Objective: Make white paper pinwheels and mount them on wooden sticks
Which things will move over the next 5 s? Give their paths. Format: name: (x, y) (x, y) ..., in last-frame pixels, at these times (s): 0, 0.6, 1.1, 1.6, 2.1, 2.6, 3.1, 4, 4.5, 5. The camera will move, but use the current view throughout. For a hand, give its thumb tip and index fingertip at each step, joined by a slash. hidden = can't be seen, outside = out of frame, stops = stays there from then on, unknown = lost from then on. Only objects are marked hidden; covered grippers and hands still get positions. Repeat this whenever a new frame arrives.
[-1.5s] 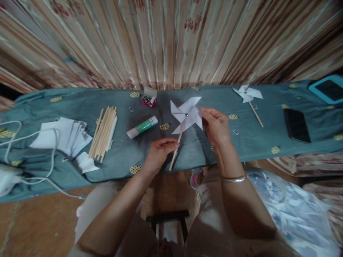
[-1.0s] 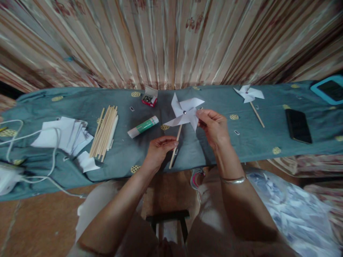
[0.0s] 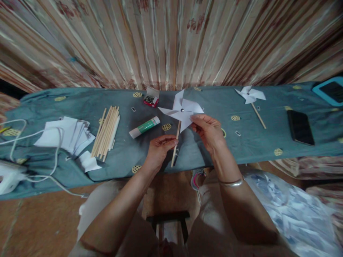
white paper pinwheel on wooden stick: (182, 115) (181, 114) (179, 111) (171, 98) (153, 92) (206, 82) (243, 96) stops
left hand: (184, 142)/(177, 139) (182, 141)/(177, 138) (182, 138)/(177, 136) (178, 131)/(174, 130) (167, 126)/(166, 126) (169, 129)/(168, 126) (172, 130)/(171, 128) (171, 156)/(169, 160) unknown
right hand: (189, 118)/(193, 120) (185, 119)/(189, 121) (186, 117)/(188, 122) (179, 126)/(180, 133) (161, 143)/(168, 146) (204, 124)/(205, 130) (246, 119)/(248, 121) (185, 131)/(186, 131) (165, 140)/(164, 141) (165, 141)/(163, 141)

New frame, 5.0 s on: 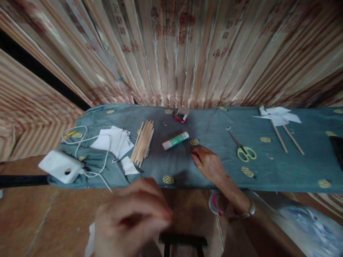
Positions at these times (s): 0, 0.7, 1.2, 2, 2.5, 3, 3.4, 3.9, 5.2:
white paper square: hidden hidden (116, 136) (123, 143) (195, 157) (199, 160) stops
white paper square: hidden hidden hidden (130, 134) (138, 131) stops
right hand: (193, 153)/(191, 154) (194, 154)/(192, 155) (194, 155)/(192, 155) (195, 155)/(192, 154) (211, 162)/(206, 147) (212, 179)/(207, 159) (210, 171)/(205, 172) (212, 167)/(209, 167) (207, 158)/(206, 160)

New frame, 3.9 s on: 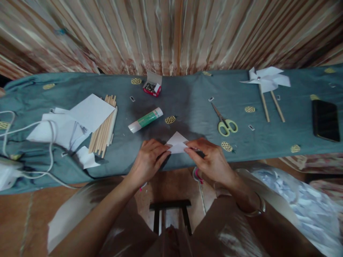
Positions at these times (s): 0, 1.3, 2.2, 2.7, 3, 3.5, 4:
white paper square: (176, 143) (177, 142) (178, 142) (178, 145) (177, 145) (177, 146) (183, 148)
left hand: (170, 152)/(171, 148) (179, 164)/(184, 150) (179, 167)/(182, 150) (166, 168)/(170, 152) (156, 170)/(160, 157) (165, 157)/(168, 142) (165, 149)/(176, 140)
right hand: (186, 149)/(183, 149) (183, 139)/(183, 141) (182, 142)/(183, 141) (193, 149)/(193, 138) (197, 149)/(195, 139) (184, 149)/(184, 142) (187, 146)/(181, 150)

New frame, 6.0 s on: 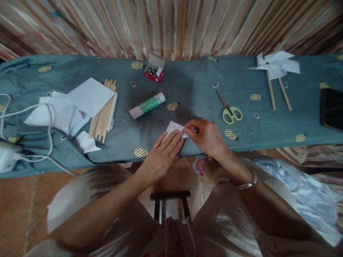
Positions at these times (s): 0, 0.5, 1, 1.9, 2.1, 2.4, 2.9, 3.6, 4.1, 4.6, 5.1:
white paper square: (174, 131) (174, 130) (174, 129) (178, 131) (176, 133) (175, 133) (172, 133) (186, 135) (190, 139) (187, 142) (186, 138)
left hand: (178, 154)/(184, 140) (178, 154)/(183, 138) (178, 154)/(182, 136) (171, 157)/(176, 139) (159, 160)/(167, 146) (154, 159)/(160, 152) (169, 132)/(164, 120) (183, 136)/(181, 120) (188, 139)/(186, 124) (187, 134)/(187, 138) (185, 132)/(184, 132)
right hand: (185, 129)/(184, 130) (183, 128)/(183, 130) (183, 126)/(182, 131) (192, 132)/(191, 123) (199, 130)/(196, 122) (202, 126)/(196, 123) (179, 131)/(178, 130) (189, 126)/(186, 125) (194, 127)/(191, 127) (189, 130)/(189, 131) (189, 131)/(189, 132)

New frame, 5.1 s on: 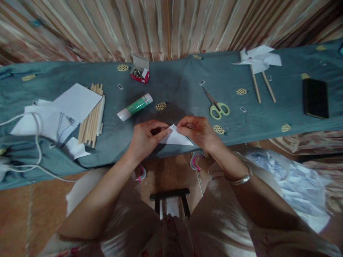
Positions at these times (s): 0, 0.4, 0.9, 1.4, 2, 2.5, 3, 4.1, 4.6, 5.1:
white paper square: (175, 137) (174, 142) (162, 136) (169, 144) (172, 138) (174, 148) (175, 143) (168, 132) (166, 105) (168, 105)
left hand: (173, 131)/(172, 131) (171, 130)/(170, 133) (159, 122)/(157, 124) (170, 129)/(168, 131) (170, 133)/(169, 137) (173, 140)/(172, 143) (164, 138)/(165, 141) (154, 126)/(153, 129) (153, 106)/(150, 111) (159, 104)/(159, 110)
right hand: (176, 130)/(177, 131) (173, 133)/(173, 135) (180, 134)/(180, 135) (168, 134)/(171, 136) (173, 131)/(175, 132) (175, 137)/(173, 139) (181, 136)/(179, 137) (184, 123)/(185, 123) (178, 104)/(179, 97) (181, 105)/(178, 103)

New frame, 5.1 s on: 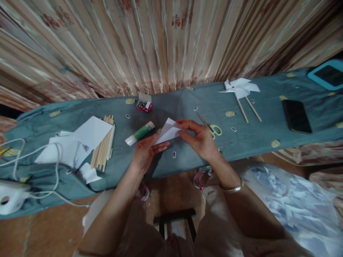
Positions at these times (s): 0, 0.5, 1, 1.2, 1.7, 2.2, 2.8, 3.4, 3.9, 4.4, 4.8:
white paper square: (168, 131) (171, 132) (166, 132) (161, 131) (155, 125) (148, 124) (152, 125) stops
green-handled scissors: (210, 128) (210, 128) (210, 128) (209, 128) (187, 133) (176, 151) stops
left hand: (161, 133)/(161, 137) (168, 138)/(167, 143) (164, 135)/(161, 134) (160, 133)/(157, 132) (152, 129)/(150, 129) (145, 129)/(145, 129) (149, 130)/(148, 132) (149, 130)/(148, 133) stops
right hand: (179, 132)/(176, 131) (182, 135)/(179, 135) (202, 126)/(197, 121) (211, 131)/(211, 128) (188, 138)/(188, 133) (174, 156)/(170, 156) (173, 158)/(170, 156) (173, 158)/(169, 156) stops

